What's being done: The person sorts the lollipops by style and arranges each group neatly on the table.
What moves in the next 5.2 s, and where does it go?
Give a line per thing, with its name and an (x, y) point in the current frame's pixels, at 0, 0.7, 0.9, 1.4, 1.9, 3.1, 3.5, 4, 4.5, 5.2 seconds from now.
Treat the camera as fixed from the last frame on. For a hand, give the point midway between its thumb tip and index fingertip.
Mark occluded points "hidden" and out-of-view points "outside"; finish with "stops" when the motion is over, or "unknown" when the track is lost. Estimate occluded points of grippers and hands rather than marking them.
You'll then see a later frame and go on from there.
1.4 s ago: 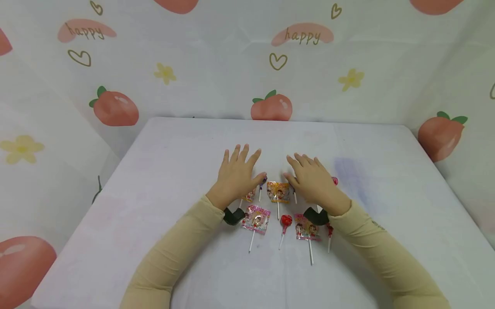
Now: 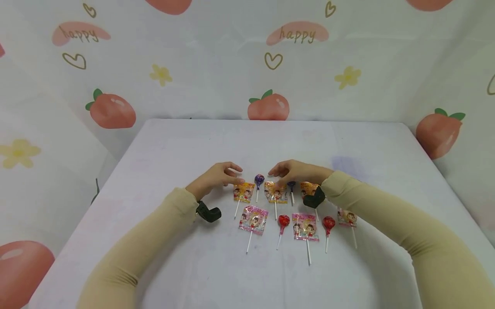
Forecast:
flat lollipop in orange wrapper: (243, 192) (244, 192) (244, 193) (243, 193) (243, 192) (234, 180) (230, 151) (231, 136) (239, 148) (243, 149)
left hand: (241, 177) (244, 187) (244, 189) (244, 191) (243, 191) (234, 179) (229, 147) (228, 130) (236, 142) (239, 144)

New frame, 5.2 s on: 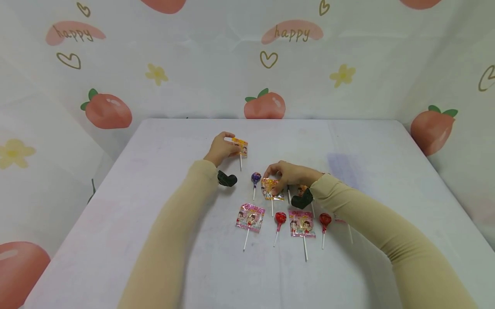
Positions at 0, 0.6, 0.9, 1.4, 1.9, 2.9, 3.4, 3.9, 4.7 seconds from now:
flat lollipop in orange wrapper: (271, 189) (272, 189) (272, 189) (272, 189) (272, 189) (272, 190) (272, 188) (273, 181) (277, 156)
right hand: (266, 187) (266, 187) (265, 187) (265, 187) (265, 187) (266, 188) (267, 186) (269, 180) (275, 152)

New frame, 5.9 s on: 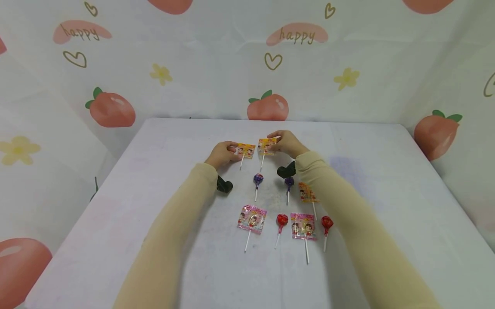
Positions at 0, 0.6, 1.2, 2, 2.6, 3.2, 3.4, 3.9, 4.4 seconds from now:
right hand: (265, 143) (264, 148) (264, 149) (264, 149) (267, 141) (289, 130) (299, 133) (313, 163) (313, 183)

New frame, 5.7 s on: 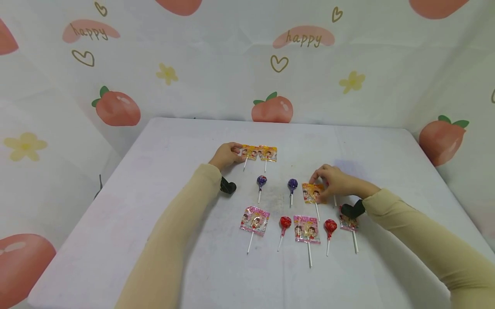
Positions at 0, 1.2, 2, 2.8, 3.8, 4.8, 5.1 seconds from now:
flat lollipop in orange wrapper: (313, 193) (314, 175) (307, 137) (288, 140) (286, 153) stops
right hand: (312, 194) (312, 176) (306, 134) (289, 135) (287, 149) stops

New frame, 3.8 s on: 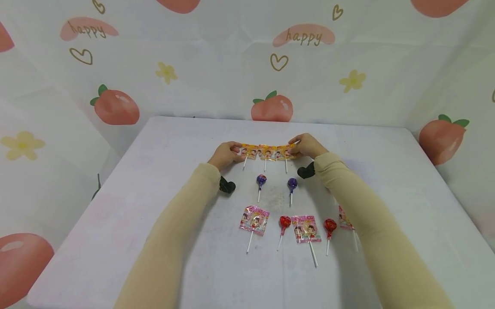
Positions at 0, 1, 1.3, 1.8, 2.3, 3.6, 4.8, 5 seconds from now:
right hand: (287, 148) (288, 150) (288, 149) (288, 149) (297, 134) (361, 203) (352, 222) (351, 221)

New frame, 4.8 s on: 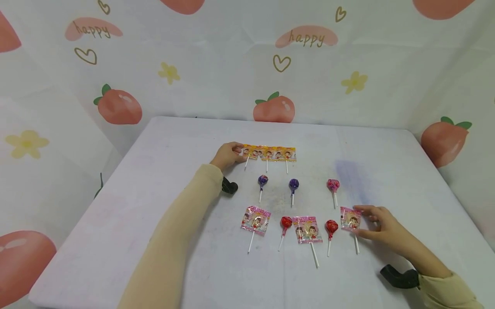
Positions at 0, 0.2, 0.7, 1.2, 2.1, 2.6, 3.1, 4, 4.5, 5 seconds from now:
flat lollipop in pink wrapper: (350, 219) (351, 219) (355, 219) (360, 213) (354, 175) (337, 151) (317, 137) (307, 143) (307, 153) (304, 154)
right hand: (354, 223) (352, 222) (355, 224) (361, 212) (356, 171) (338, 146) (320, 131) (310, 138) (308, 148) (306, 150)

